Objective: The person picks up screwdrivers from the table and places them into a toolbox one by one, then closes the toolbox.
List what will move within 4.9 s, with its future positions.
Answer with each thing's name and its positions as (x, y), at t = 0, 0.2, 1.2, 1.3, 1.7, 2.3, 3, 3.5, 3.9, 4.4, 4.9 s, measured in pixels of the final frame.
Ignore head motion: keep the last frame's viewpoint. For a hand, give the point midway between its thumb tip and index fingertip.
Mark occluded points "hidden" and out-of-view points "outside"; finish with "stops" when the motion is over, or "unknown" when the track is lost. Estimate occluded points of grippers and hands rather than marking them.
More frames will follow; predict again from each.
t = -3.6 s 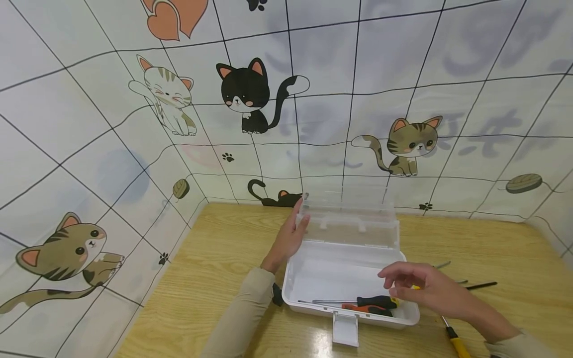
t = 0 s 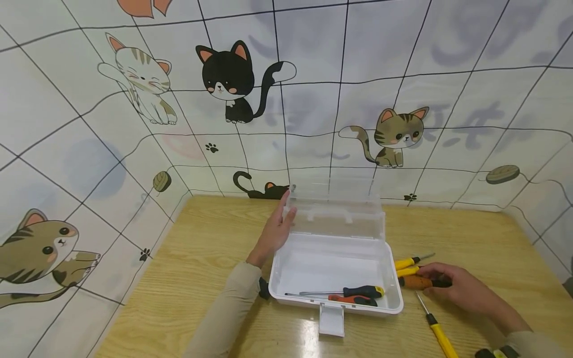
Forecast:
wooden-handled screwdriver: (433, 282) (434, 282) (435, 283) (434, 284) (434, 284) (435, 279) (436, 272) (434, 271) (425, 272) (414, 274) (400, 275)
right hand: (423, 284) (423, 283) (421, 282) (421, 282) (422, 282) (423, 277) (426, 269) (422, 265) (415, 266) (403, 269) (390, 272)

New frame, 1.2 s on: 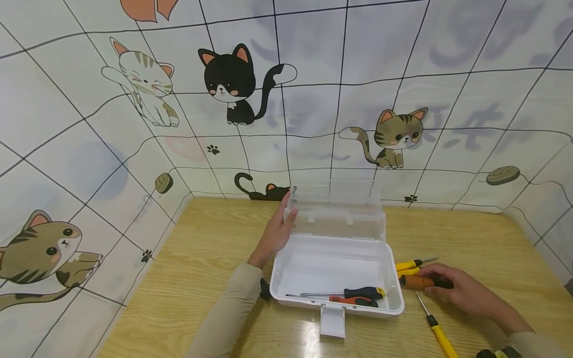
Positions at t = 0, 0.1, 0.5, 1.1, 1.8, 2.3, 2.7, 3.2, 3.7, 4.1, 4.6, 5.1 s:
wooden-handled screwdriver: (435, 282) (435, 283) (435, 283) (435, 278) (436, 271) (434, 269) (425, 270) (414, 271) (400, 273) (388, 275) (373, 279) (363, 284)
right hand: (422, 283) (423, 282) (423, 282) (424, 277) (427, 269) (423, 265) (416, 266) (404, 269) (391, 271) (380, 273) (365, 279) (354, 283)

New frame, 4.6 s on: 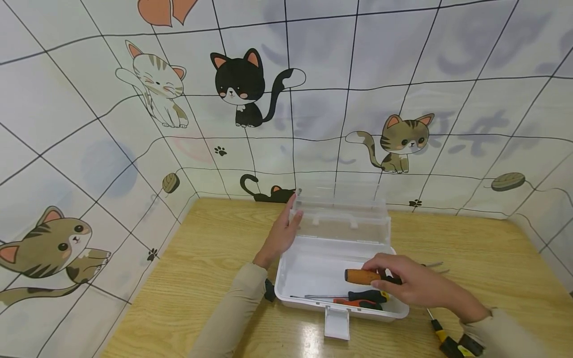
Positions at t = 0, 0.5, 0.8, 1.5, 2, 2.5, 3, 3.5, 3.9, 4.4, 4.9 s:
wooden-handled screwdriver: (382, 278) (371, 284) (364, 286) (354, 288) (350, 289) (344, 288) (343, 286) (343, 286) (343, 288) stops
right hand: (371, 281) (360, 285) (353, 289) (343, 290) (337, 292) (331, 289) (330, 287) (329, 287) (329, 287) (330, 290) (330, 292)

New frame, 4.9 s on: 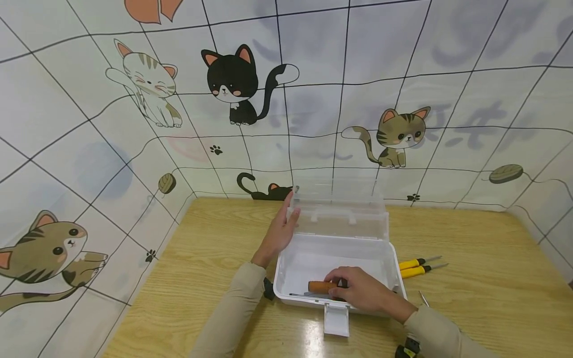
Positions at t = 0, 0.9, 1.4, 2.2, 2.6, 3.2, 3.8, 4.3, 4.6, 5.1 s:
right hand: (329, 289) (332, 287) (332, 283) (353, 274) (372, 264) (404, 258) (428, 267) (436, 283) (436, 295) (435, 306)

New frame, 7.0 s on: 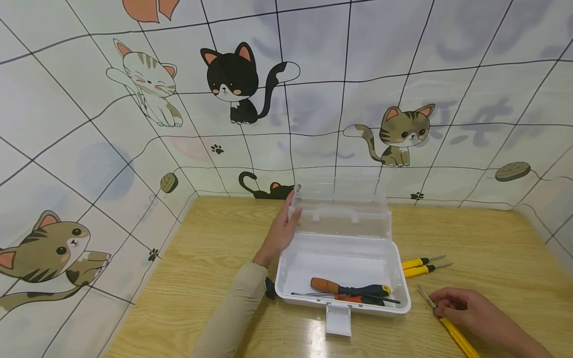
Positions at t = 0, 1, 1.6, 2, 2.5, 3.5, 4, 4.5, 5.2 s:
slim yellow screwdriver: (445, 321) (449, 307) (455, 288) (453, 283) (442, 270) (413, 237) (407, 226) (393, 215) (372, 207)
right hand: (436, 305) (438, 290) (440, 270) (438, 262) (425, 252) (407, 233) (405, 223) (391, 214) (370, 208)

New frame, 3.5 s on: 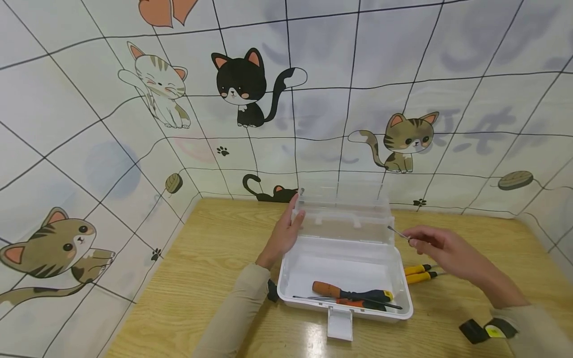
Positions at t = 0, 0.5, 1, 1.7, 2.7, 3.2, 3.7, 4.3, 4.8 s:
slim yellow screwdriver: (417, 242) (411, 231) (397, 220) (376, 211) (357, 206) (353, 206) (350, 209) stops
right hand: (410, 238) (408, 227) (395, 219) (374, 212) (355, 206) (351, 206) (350, 209) stops

